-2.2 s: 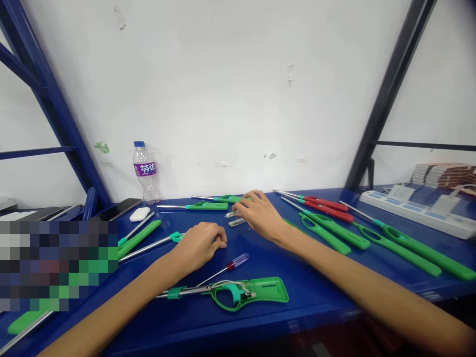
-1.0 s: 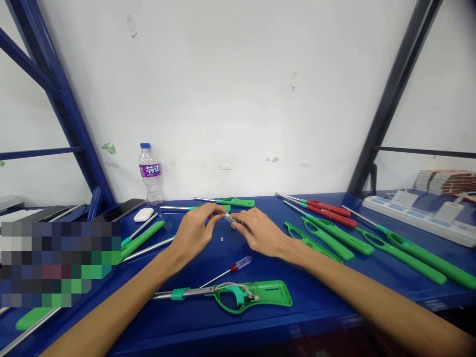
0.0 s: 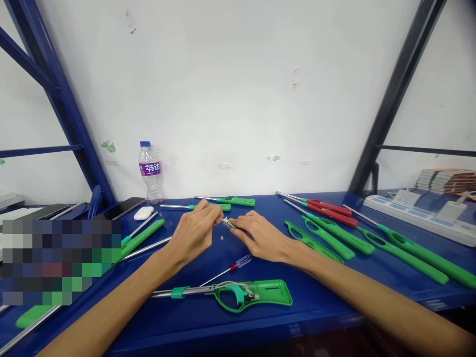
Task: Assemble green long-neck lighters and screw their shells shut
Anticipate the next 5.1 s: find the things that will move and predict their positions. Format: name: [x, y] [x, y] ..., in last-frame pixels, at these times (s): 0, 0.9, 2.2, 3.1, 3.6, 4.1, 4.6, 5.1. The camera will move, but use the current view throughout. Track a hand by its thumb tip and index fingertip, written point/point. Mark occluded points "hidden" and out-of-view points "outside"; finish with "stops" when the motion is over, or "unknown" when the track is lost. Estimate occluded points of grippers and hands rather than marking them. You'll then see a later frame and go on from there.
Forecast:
clear fuel tank with white valve: [228, 224] [229, 233] [264, 287] [254, 292] [276, 275] [268, 263] [258, 269] [256, 271]
left hand: [226, 224]/[221, 219] [229, 232]/[224, 228] [213, 281]/[228, 279] [223, 287]/[229, 283] [229, 269]/[244, 271] [234, 270]/[241, 276] [235, 269]/[244, 274] [237, 271]/[247, 277]
right hand: [231, 231]/[227, 232] [232, 238]/[237, 251] [259, 281]/[250, 291] [255, 267]/[243, 284] [260, 262]/[266, 281] [262, 272]/[260, 260] [259, 270]/[244, 258] [256, 274]/[244, 256]

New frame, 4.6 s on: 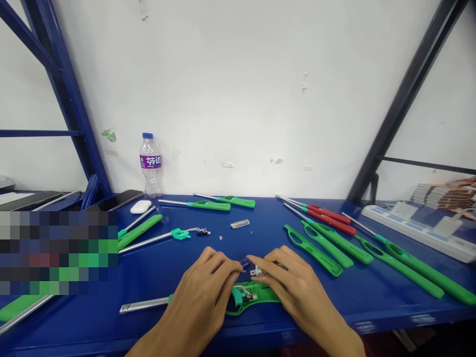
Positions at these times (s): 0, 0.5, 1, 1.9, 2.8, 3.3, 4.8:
clear fuel tank with white valve: [258, 272] [256, 274] [255, 276] [253, 282] [254, 279] [254, 281] [257, 282]
left hand: [234, 271]/[244, 276] [237, 273]/[247, 280] [238, 275]/[248, 283] [237, 282]/[246, 289] [236, 277]/[246, 285] [233, 282]/[250, 283] [205, 295]/[219, 294]
right hand: [259, 273]/[245, 260] [256, 277]/[244, 258] [254, 282]/[244, 269] [253, 285]/[240, 271] [260, 284]/[251, 278] [260, 287]/[251, 278] [264, 277]/[256, 284]

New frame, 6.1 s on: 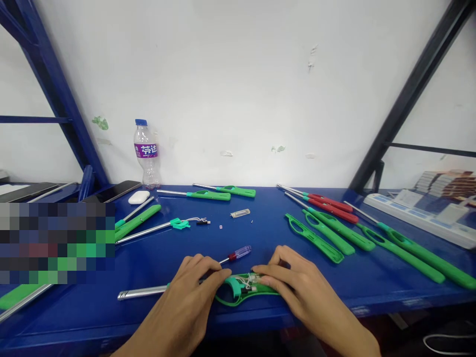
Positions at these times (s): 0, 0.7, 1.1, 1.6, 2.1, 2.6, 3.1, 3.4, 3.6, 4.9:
green long-neck lighter body: [232, 288] [234, 289] [233, 290] [213, 281] [216, 280] [217, 282] [217, 283] [217, 279] [218, 279] [218, 282]
clear fuel tank with white valve: [257, 279] [255, 280] [256, 283] [239, 273] [236, 271] [239, 270] [238, 271] [239, 264] [237, 265] [238, 269]
left hand: [210, 277]/[235, 275] [210, 292]/[233, 280] [220, 297]/[232, 278] [204, 288]/[218, 279] [201, 284]/[225, 269] [198, 284]/[230, 272] [200, 284]/[232, 264] [201, 284]/[231, 259] [202, 283]/[230, 259] [201, 283]/[230, 271]
right hand: [260, 273]/[248, 273] [259, 275]/[252, 281] [257, 278]/[247, 280] [239, 276]/[229, 275] [240, 273]/[225, 270] [242, 268]/[226, 270] [243, 270]/[228, 269] [244, 267]/[232, 267] [244, 267]/[232, 266] [245, 272]/[227, 269]

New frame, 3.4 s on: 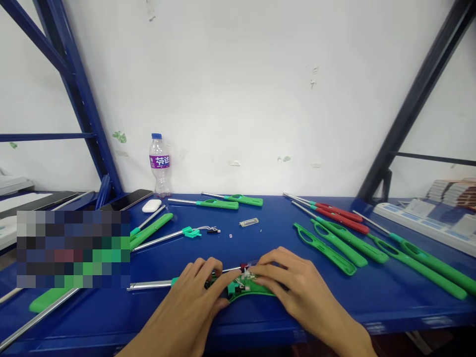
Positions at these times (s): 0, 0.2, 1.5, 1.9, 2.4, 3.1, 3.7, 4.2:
clear fuel tank with white valve: [251, 274] [250, 275] [251, 279] [252, 279] [261, 278] stops
green shell cover: [341, 244] [341, 244] [341, 244] [341, 244] [341, 244] [335, 235] [336, 231] [260, 264]
hollow green shell half: [326, 250] [326, 250] [326, 250] [326, 250] [321, 244] [302, 250] stops
left hand: [215, 292]/[244, 268] [216, 292]/[243, 268] [215, 292]/[243, 281] [215, 292]/[242, 285] [224, 293]/[235, 265] [213, 282]/[221, 259] [210, 281]/[218, 260] [206, 271]/[213, 250]
right hand: [257, 277]/[246, 276] [257, 277]/[246, 275] [259, 282]/[241, 278] [259, 280]/[242, 279] [322, 242]/[320, 239] [325, 237]/[321, 236] [346, 242]/[336, 234] [289, 277]/[263, 264]

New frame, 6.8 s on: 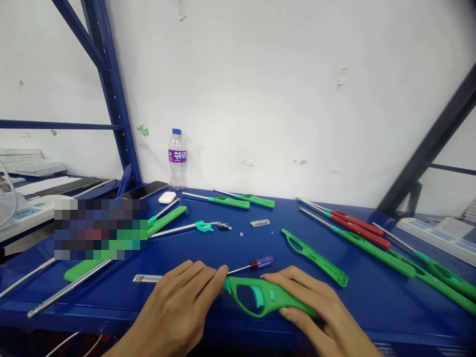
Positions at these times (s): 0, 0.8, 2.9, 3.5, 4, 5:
green long-neck lighter body: [249, 296] [244, 304] [243, 313] [223, 282] [220, 285] [213, 288]
green shell cover: [274, 297] [268, 301] [268, 336] [243, 293] [241, 285] [239, 286]
tiny screw: [271, 233] [271, 233] [273, 229] [272, 231] [265, 217] [253, 231]
left hand: [200, 281]/[228, 269] [202, 307]/[246, 277] [238, 305]/[253, 289] [227, 297]/[248, 272] [231, 289]/[258, 282] [234, 295]/[250, 282]
right hand: [281, 306]/[266, 278] [260, 310]/[254, 293] [272, 229]/[272, 227] [269, 229]/[269, 225] [261, 215]/[262, 216] [252, 227]/[252, 232]

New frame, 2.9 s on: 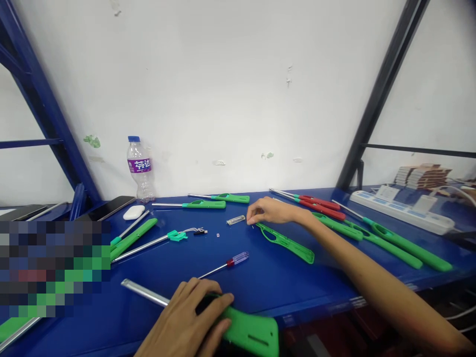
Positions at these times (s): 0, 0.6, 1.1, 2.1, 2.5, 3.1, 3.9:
green long-neck lighter body: [219, 317] [195, 292] [194, 296] [187, 301] [188, 297] stops
green shell cover: [245, 331] [218, 297] [217, 289] stops
tiny screw: [248, 225] [248, 227] [237, 216] [224, 232] [227, 261] [226, 275] [225, 278]
left hand: [215, 310]/[229, 290] [202, 306]/[221, 275] [207, 296]/[233, 281] [210, 301]/[225, 284] [209, 297]/[226, 278] stops
right hand: [247, 226]/[248, 223] [244, 226]/[244, 222] [232, 215]/[235, 215] [224, 229]/[226, 233] [228, 254]/[234, 256] [233, 269]/[227, 281] [235, 284]/[219, 286]

